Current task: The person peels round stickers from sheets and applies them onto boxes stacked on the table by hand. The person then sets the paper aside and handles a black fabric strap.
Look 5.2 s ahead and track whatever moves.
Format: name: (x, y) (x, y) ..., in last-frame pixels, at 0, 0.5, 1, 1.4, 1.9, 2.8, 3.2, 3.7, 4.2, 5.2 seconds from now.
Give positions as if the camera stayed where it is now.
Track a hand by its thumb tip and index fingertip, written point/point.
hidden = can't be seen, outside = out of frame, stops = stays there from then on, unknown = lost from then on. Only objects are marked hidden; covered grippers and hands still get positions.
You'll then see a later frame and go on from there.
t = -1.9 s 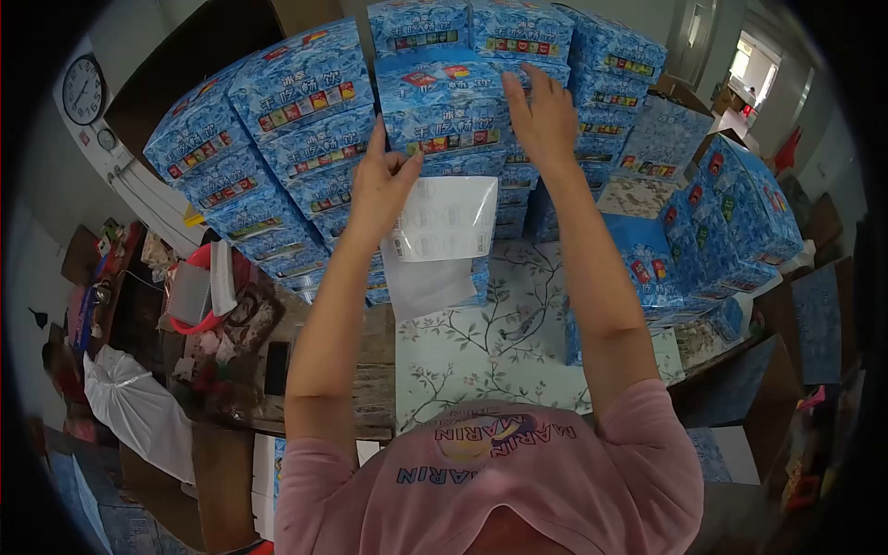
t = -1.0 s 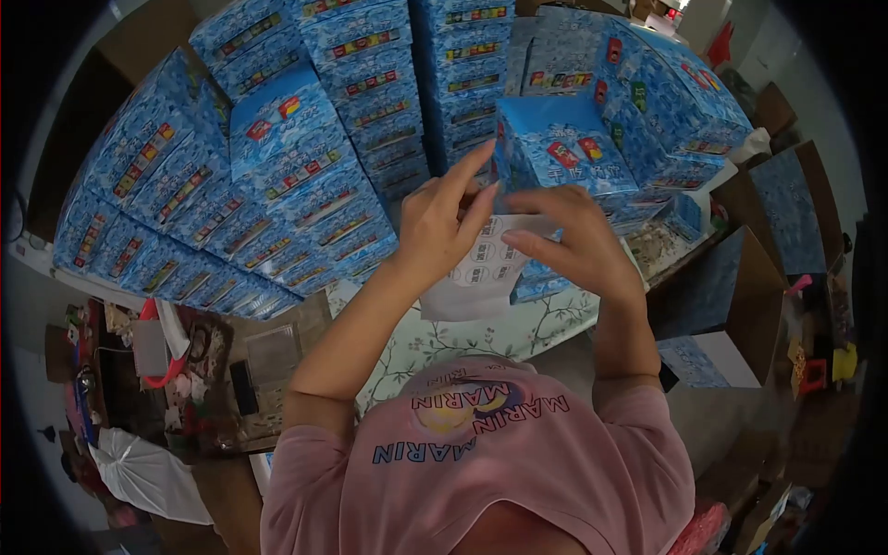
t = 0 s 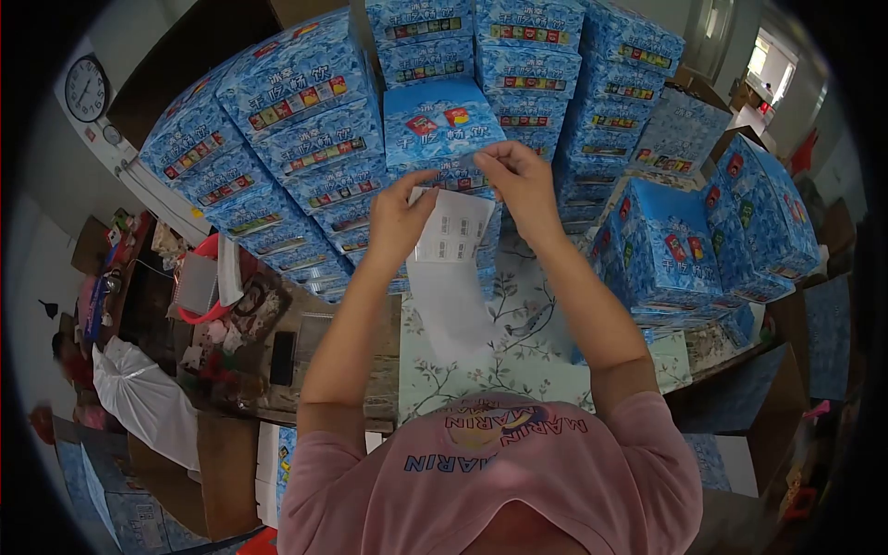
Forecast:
white sheet of round stickers: (451, 266) (439, 252) (478, 250) (472, 265) (435, 249) (603, 343) (448, 269) (450, 265) (490, 275) (523, 260)
blue printed box: (441, 129) (441, 129) (441, 129) (441, 129) (444, 136) (662, 242) stops
blue printed box: hidden hidden hidden hidden hidden (447, 164) (447, 164) (447, 164) (470, 188) (723, 209)
left hand: (436, 191)/(433, 178) (440, 189)/(438, 175) (461, 203)/(464, 194) (455, 213)/(459, 211) (407, 197)/(410, 197) (611, 309)/(611, 305) (443, 233)/(439, 231) (438, 227)/(436, 227) (455, 257)/(457, 261) (429, 177)/(444, 178)
right hand: (481, 160)/(480, 159) (462, 167)/(469, 152) (512, 205)/(516, 194) (482, 214)/(480, 205) (508, 149)/(515, 132) (738, 285)/(753, 260) (455, 203)/(455, 200) (458, 205)/(464, 184) (536, 193)/(528, 183) (571, 263)/(577, 243)

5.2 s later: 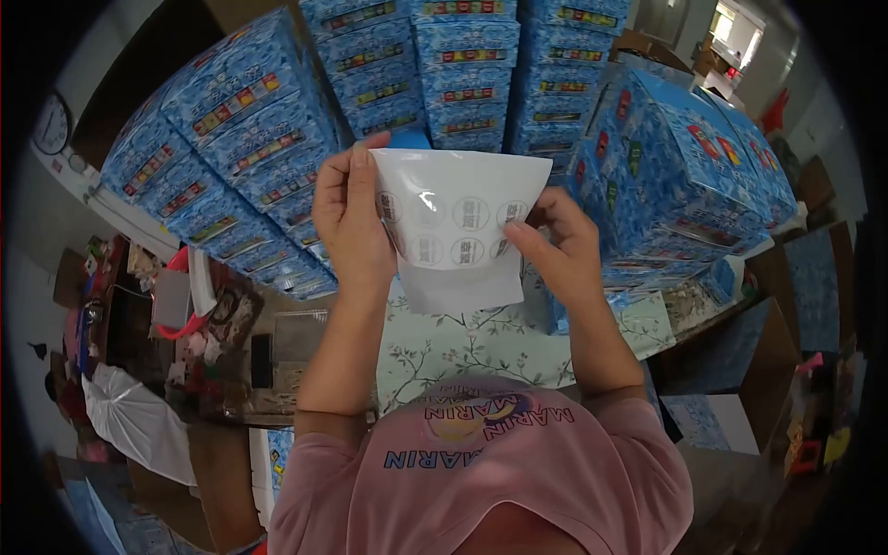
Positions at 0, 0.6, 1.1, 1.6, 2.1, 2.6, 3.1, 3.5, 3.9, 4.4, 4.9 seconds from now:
white sheet of round stickers: (458, 225) (439, 281) (403, 301) (408, 305) (393, 309) (393, 303) (415, 323) (527, 300) (615, 302) (464, 274) (439, 305)
blue printed box: (408, 140) (408, 140) (408, 140) (408, 140) (408, 140) (408, 140) (424, 193) (558, 103) (739, 132) stops
left hand: (352, 154)/(369, 153) (448, 231)/(441, 210) (408, 225)/(409, 219) (406, 241)/(408, 241) (395, 245)/(396, 228) (392, 243)/(392, 224) (401, 260)/(385, 228) (486, 253)/(453, 178) (664, 203)/(692, 145) (436, 228)/(434, 214) (418, 239)/(421, 239)
right hand: (512, 223)/(517, 203) (475, 211)/(479, 188) (438, 220)/(432, 210) (432, 242)/(430, 231) (417, 212)/(421, 211) (412, 214)/(409, 200) (471, 194)/(469, 183) (728, 188)/(733, 128) (833, 260)/(837, 218) (496, 206)/(496, 191) (446, 242)/(434, 235)

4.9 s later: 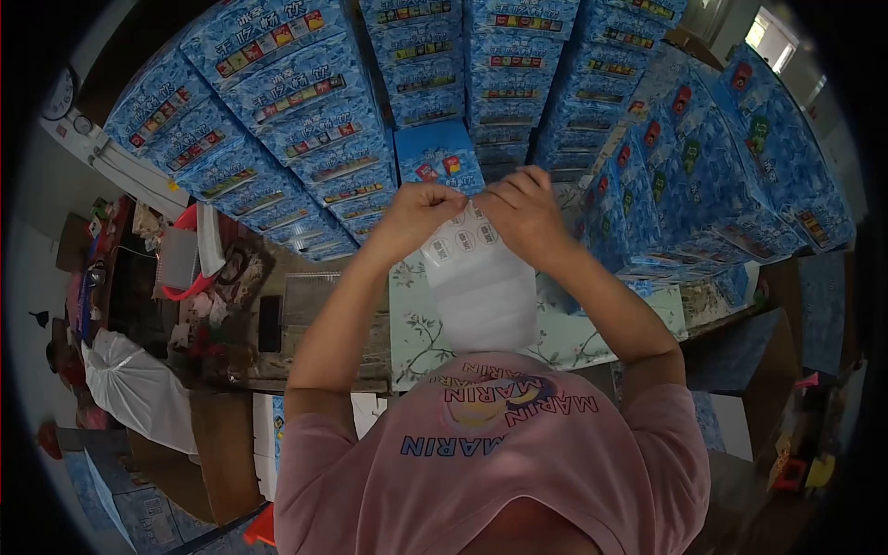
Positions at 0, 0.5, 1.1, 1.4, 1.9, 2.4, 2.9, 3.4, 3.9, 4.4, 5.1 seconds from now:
white sheet of round stickers: (480, 277) (443, 276) (439, 264) (446, 274) (495, 329) (477, 328) (436, 316) (440, 307) (428, 294) (421, 282) (495, 324)
blue printed box: (438, 157) (438, 157) (438, 157) (441, 159) (545, 251) (536, 276) stops
blue printed box: hidden hidden hidden hidden (445, 193) (445, 193) (445, 193) (445, 193) (445, 193) (445, 193) (555, 281)
left hand: (463, 205)/(464, 205) (430, 230)/(436, 219) (415, 229)/(413, 211) (424, 223)/(406, 190) (492, 313)/(499, 272) (479, 299)/(492, 274) (426, 272)/(430, 267) (432, 262)/(437, 249) (428, 248)/(431, 232) (423, 239)/(419, 216) (512, 294)/(529, 270)
right hand: (493, 210)/(483, 203) (458, 205)/(461, 207) (461, 208)/(474, 218) (494, 170)/(493, 170) (579, 284)/(576, 273) (532, 288)/(534, 276) (451, 269)/(444, 260) (457, 247)/(460, 247) (452, 223)/(457, 234) (486, 198)/(491, 197) (561, 297)/(570, 281)

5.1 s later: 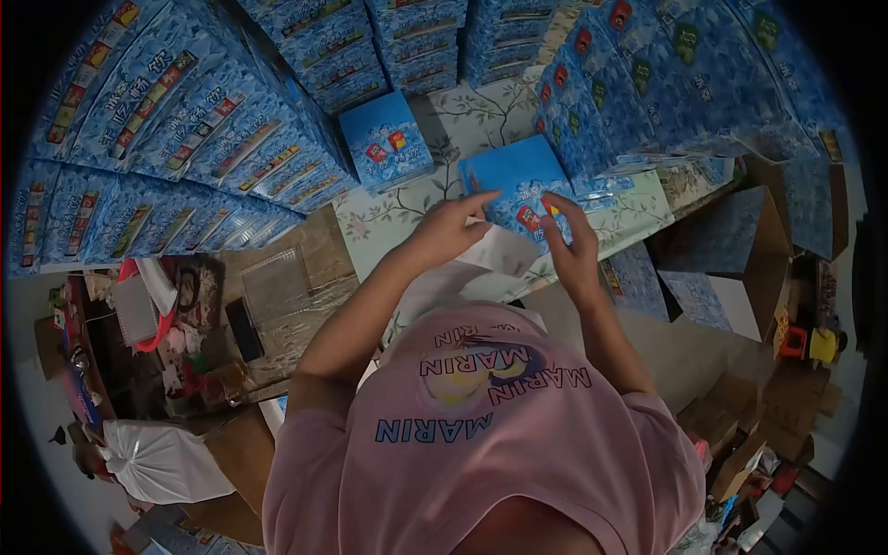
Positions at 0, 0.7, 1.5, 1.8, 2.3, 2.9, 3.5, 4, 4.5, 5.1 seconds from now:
white sheet of round stickers: (475, 266) (392, 263) (398, 249) (392, 251) (390, 226) (428, 224) (416, 240) (272, 297) (233, 318) (174, 207)
blue printed box: (386, 142) (386, 142) (386, 142) (386, 142) (380, 135) (397, 109) (340, 433) stops
left hand: (485, 227)/(498, 194) (377, 218)/(381, 212) (400, 198)/(400, 194) (394, 201)/(392, 198) (363, 182)/(364, 182) (377, 202)/(379, 198) (324, 184)/(340, 180) (193, 311)/(155, 291) (209, 272)/(176, 232) (135, 262)/(126, 217)
right hand: (545, 219)/(551, 198) (402, 213)/(393, 206) (403, 174)/(404, 179) (396, 173)/(401, 178) (424, 148)/(437, 141) (459, 136)/(462, 118) (502, 234)/(508, 192) (284, 259)/(290, 256) (213, 243)/(223, 226) (204, 202)/(214, 189)

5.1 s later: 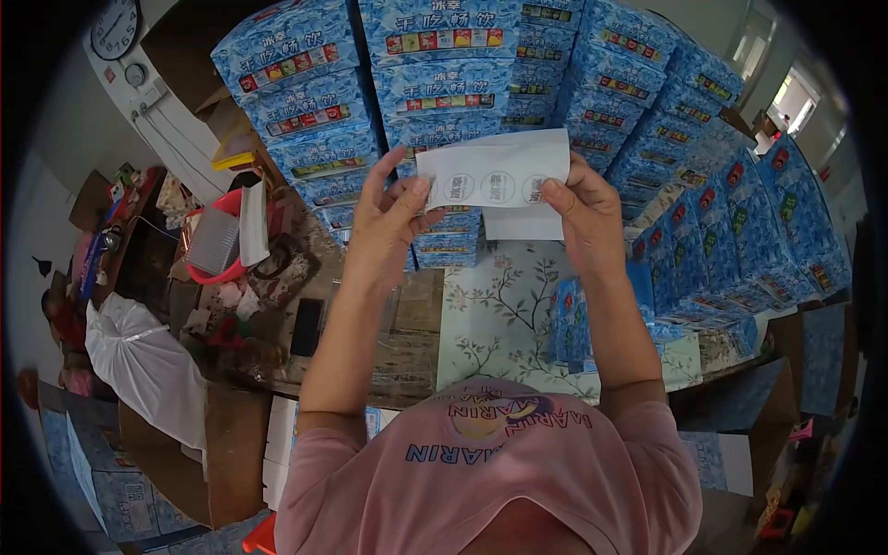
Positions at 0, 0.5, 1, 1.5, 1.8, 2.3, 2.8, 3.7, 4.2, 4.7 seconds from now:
white sheet of round stickers: (497, 178) (498, 230) (449, 285) (439, 276) (425, 270) (429, 265) (405, 171) (413, 206) (338, 217) (307, 186)
left hand: (423, 180)/(396, 151) (402, 198)/(397, 169) (441, 192)/(444, 170) (433, 160)/(433, 151) (421, 142)/(420, 139) (410, 134)/(411, 133) (398, 61)/(399, 22) (366, 86)/(367, 78) (276, 99)/(281, 87) (268, 86)/(266, 55)
right hand: (548, 190)/(547, 190) (543, 200)/(554, 201) (486, 181)/(496, 179) (474, 154)/(469, 142) (458, 149)/(453, 132) (448, 132)/(442, 122) outside (403, 59)/(406, 53) (292, 73)/(295, 63) (267, 31)/(278, 2)

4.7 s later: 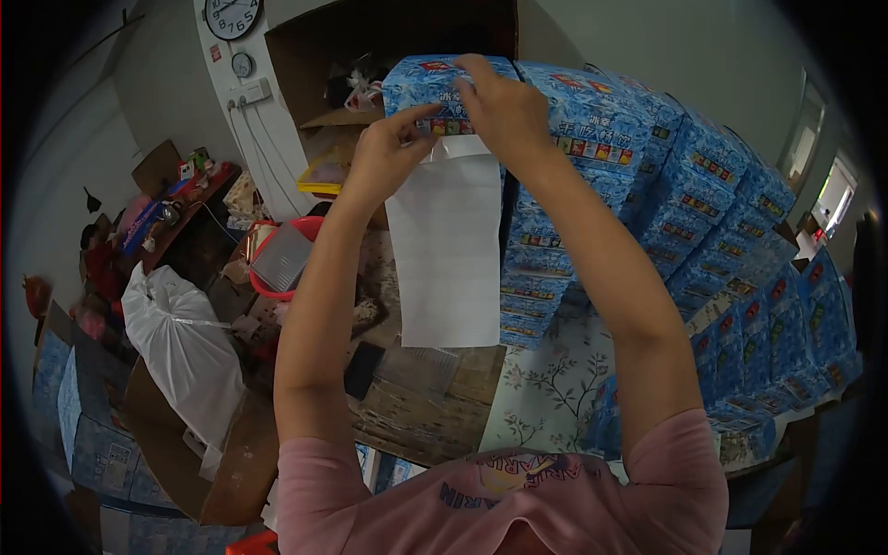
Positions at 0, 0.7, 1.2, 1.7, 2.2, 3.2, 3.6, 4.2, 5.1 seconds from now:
white sheet of round stickers: (447, 247) (524, 267) (535, 286) (512, 289) (524, 282) (520, 296) (482, 298) (431, 250) (339, 352)
left hand: (433, 140)/(434, 109) (510, 185)/(508, 175) (533, 177)/(534, 160) (556, 208)/(566, 184) (556, 208)/(563, 182) (495, 211)/(496, 193) (457, 201)/(461, 198) (437, 183)/(437, 176) (293, 308)/(297, 311)
right hand: (452, 89)/(466, 64) (543, 180)/(540, 168) (600, 151)/(597, 150) (591, 170)/(588, 168) (591, 179)/(598, 167) (527, 210)/(524, 201) (494, 215)/(496, 206) (452, 137)/(457, 137) (510, 308)/(507, 304)

